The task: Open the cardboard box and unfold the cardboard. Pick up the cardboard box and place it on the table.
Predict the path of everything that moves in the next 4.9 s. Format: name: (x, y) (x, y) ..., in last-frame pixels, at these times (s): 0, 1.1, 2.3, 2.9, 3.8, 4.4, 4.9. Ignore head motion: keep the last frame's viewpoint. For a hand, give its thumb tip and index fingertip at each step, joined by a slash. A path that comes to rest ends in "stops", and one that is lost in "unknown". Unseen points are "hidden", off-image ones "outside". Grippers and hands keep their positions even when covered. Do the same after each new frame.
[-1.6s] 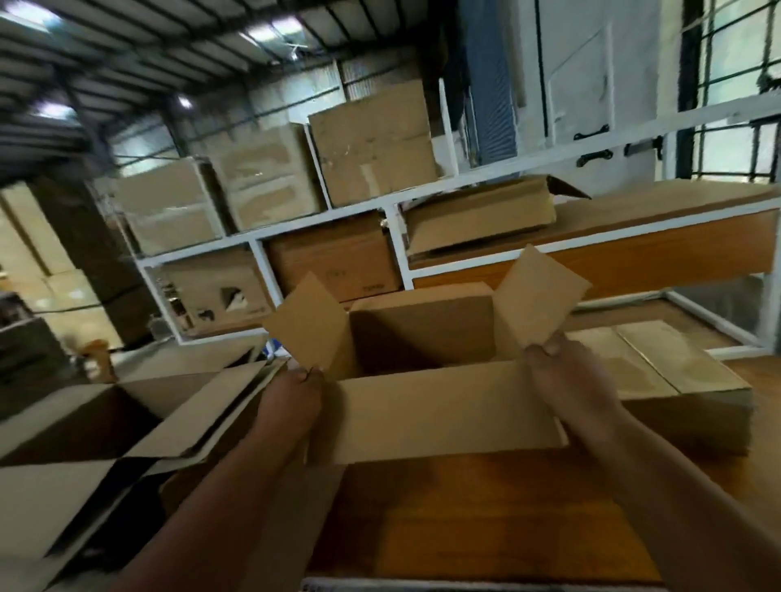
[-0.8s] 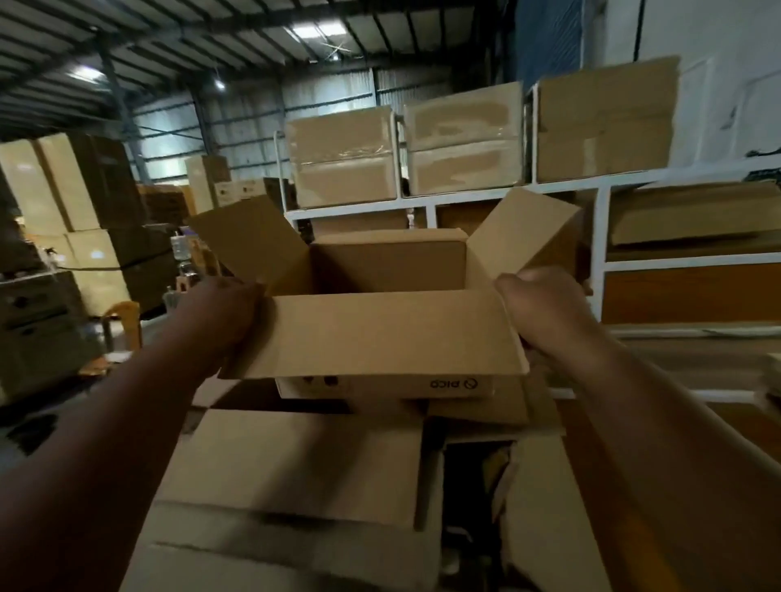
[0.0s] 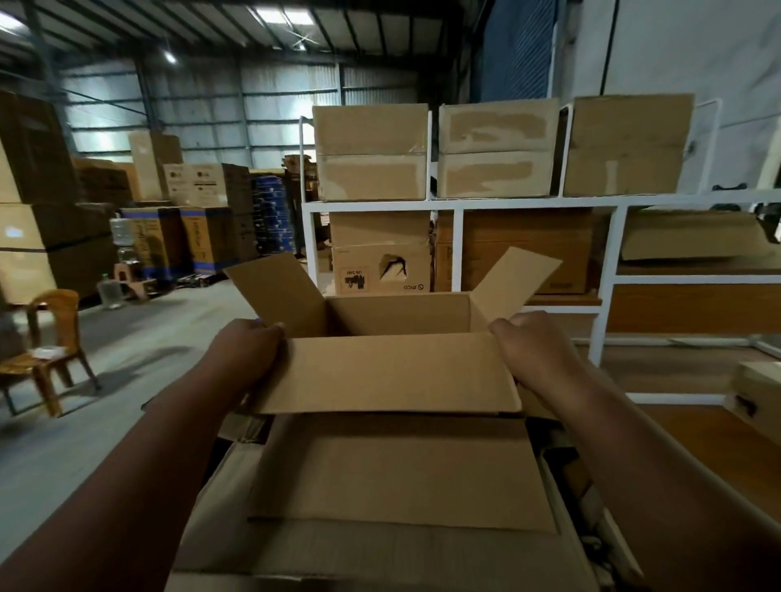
open cardboard box: (393, 348) (398, 413) (684, 395) hidden hidden hidden hidden
small PICO cardboard box with tape marks: (757, 397) (757, 397) (757, 397) (757, 397) (777, 432) (712, 446) (670, 467)
left hand: (283, 324)/(281, 348) (315, 390)/(305, 401) outside outside outside outside outside
right hand: (492, 320)/(488, 347) (477, 385)/(499, 422) outside outside outside outside outside

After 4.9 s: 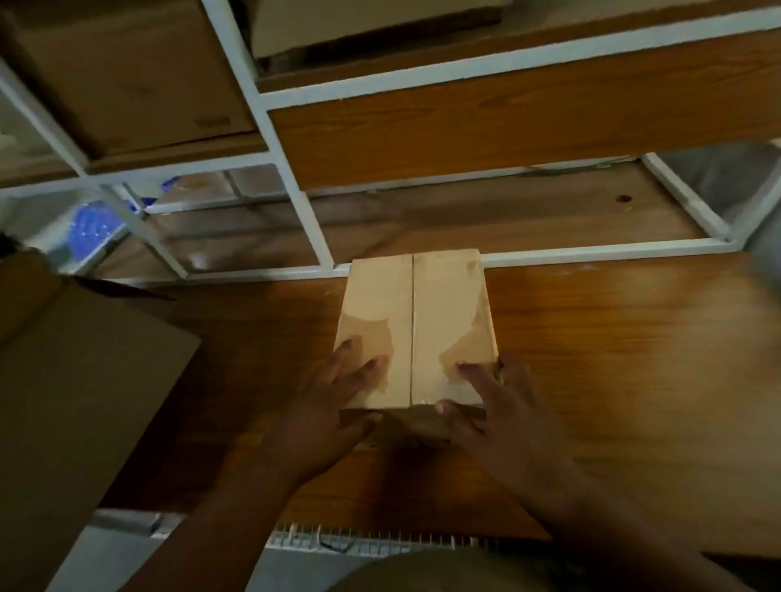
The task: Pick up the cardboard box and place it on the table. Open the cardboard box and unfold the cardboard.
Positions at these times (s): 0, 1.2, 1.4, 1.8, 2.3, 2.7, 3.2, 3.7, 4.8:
small PICO cardboard box with tape marks: (415, 342) (407, 376) (407, 386) (411, 383) (416, 372) (424, 362) (431, 354) (429, 365) (423, 378)
left hand: (379, 413)/(380, 353) (371, 457)/(353, 422) (378, 477)/(379, 436) (282, 481)/(258, 437) (292, 474)/(281, 427) (278, 446)/(269, 393) (325, 430)/(312, 385) (318, 413)/(295, 358) (353, 336)/(347, 288)
right hand: (440, 404)/(456, 360) (403, 479)/(405, 430) (444, 478)/(434, 423) (483, 501)/(502, 444) (483, 478)/(487, 450) (468, 451)/(496, 399) (467, 433)/(484, 400) (483, 407)/(495, 366) (430, 331)/(454, 279)

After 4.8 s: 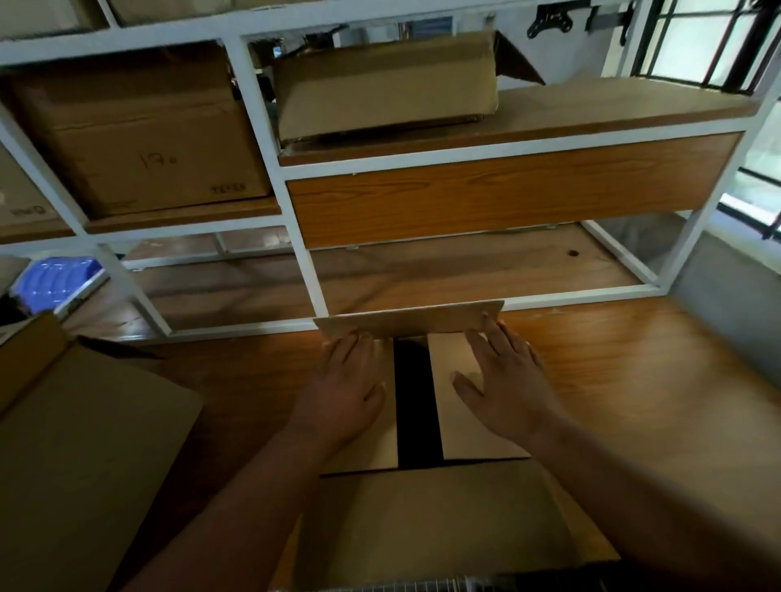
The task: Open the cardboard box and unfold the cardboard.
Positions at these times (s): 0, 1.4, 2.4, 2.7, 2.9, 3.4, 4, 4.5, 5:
small PICO cardboard box with tape marks: (421, 421) (471, 419) (438, 414) (396, 431) (394, 431) (372, 435) (397, 419) (198, 331) outside
left hand: (379, 380)/(367, 336) (611, 472)/(594, 415) (300, 491)/(307, 500) (268, 509)/(272, 519) (250, 513)/(244, 551) (300, 483)/(299, 502) (275, 432)/(282, 449) outside outside
right hand: (454, 370)/(467, 323) (645, 476)/(637, 460) (369, 472)/(370, 431) (262, 489)/(268, 410) (247, 499)/(255, 443) (454, 490)/(457, 502) (549, 423)/(537, 442) (466, 300)/(437, 349) outside

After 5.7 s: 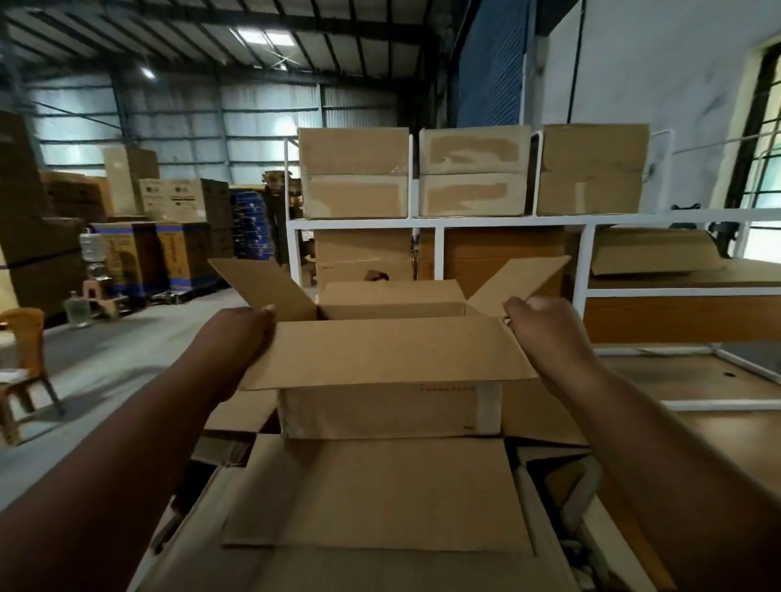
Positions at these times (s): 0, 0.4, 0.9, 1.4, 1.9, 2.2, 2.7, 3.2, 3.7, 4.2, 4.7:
open cardboard box: (383, 476) (383, 476) (383, 476) (383, 476) (383, 476) (383, 476) (383, 476) (383, 476) (383, 476) (385, 454) (400, 419)
small PICO cardboard box with tape marks: (390, 348) (397, 341) (390, 372) (390, 392) (387, 387) (388, 388) (388, 394) (393, 392) (393, 392) (388, 385) (398, 373)
stack of large nested cardboard boxes: (384, 555) (384, 555) (384, 555) (384, 555) (384, 555) (384, 555) (384, 555) (384, 555) (381, 576) (386, 524) (409, 499)
left hand: (276, 307)/(277, 336) (291, 320)/(289, 344) (258, 358)/(269, 373) (270, 358)/(257, 357) (254, 379)/(266, 359) (242, 399)/(235, 406) (244, 412)/(226, 437) (249, 496)/(246, 472) outside/(189, 584) outside/(262, 548) (324, 566)/(300, 472)
right hand: (509, 296)/(499, 324) (502, 315)/(494, 335) (498, 361)/(499, 392) (494, 365)/(496, 364) (503, 355)/(501, 342) (531, 392)/(548, 396) (537, 399)/(559, 410) (520, 476)/(510, 452) outside/(558, 573) outside/(460, 541) (446, 582)/(476, 481)

